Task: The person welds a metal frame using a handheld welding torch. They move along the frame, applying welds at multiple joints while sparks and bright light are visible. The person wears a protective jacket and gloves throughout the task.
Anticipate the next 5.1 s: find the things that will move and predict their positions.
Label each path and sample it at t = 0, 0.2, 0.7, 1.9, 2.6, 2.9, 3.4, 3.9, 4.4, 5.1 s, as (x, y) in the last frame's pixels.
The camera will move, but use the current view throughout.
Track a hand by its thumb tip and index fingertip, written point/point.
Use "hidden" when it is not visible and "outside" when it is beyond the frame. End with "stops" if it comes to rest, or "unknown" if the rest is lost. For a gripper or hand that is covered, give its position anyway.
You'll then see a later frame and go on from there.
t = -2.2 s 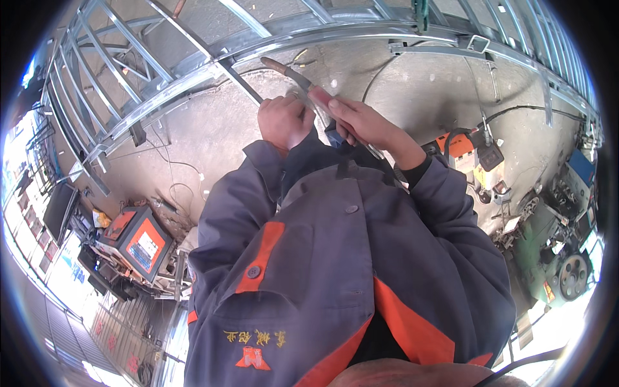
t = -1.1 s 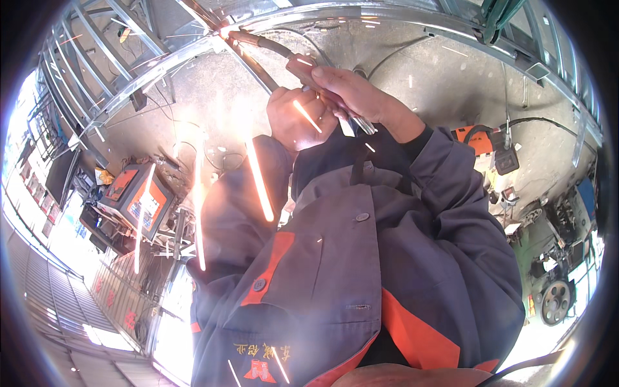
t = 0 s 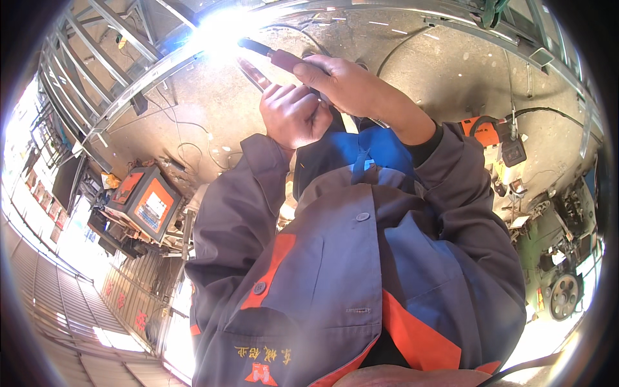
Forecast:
red-handled welding torch: (282, 60) (289, 62) (288, 67) stops
left hand: (322, 103)/(312, 110) (320, 104)/(313, 109) (321, 104)/(316, 110) (320, 105)/(311, 114) (316, 93)/(267, 64) stops
right hand: (294, 70)/(294, 66) (301, 72)/(301, 75) (300, 76)/(298, 77) (301, 81)/(290, 84) (302, 77)/(289, 92) (301, 75)/(293, 95) stops

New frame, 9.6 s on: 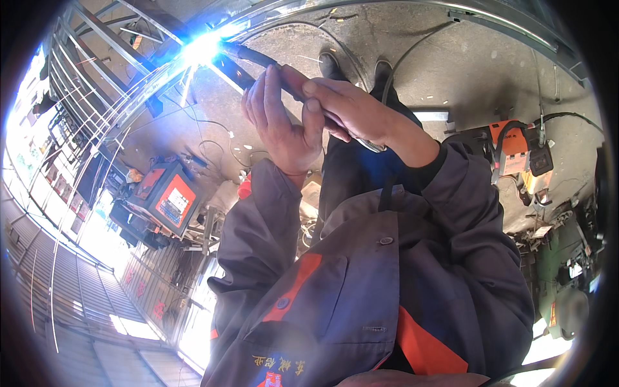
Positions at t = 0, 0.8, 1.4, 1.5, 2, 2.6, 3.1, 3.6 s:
red-handled welding torch: (291, 78) (352, 105) (229, 151) (214, 153) (194, 122) (182, 110) stops
left hand: (317, 100)/(271, 68) (329, 99)/(314, 86) (187, 144)/(185, 131) (177, 145)/(174, 132) (181, 138)/(182, 110) (181, 117)/(190, 83) (179, 116)/(187, 78) (179, 115)/(188, 78)
right hand: (306, 84)/(302, 110) (362, 132)/(339, 98) (216, 174)/(239, 138) (199, 172)/(224, 137) (188, 141)/(191, 116) (180, 127)/(171, 108) stops

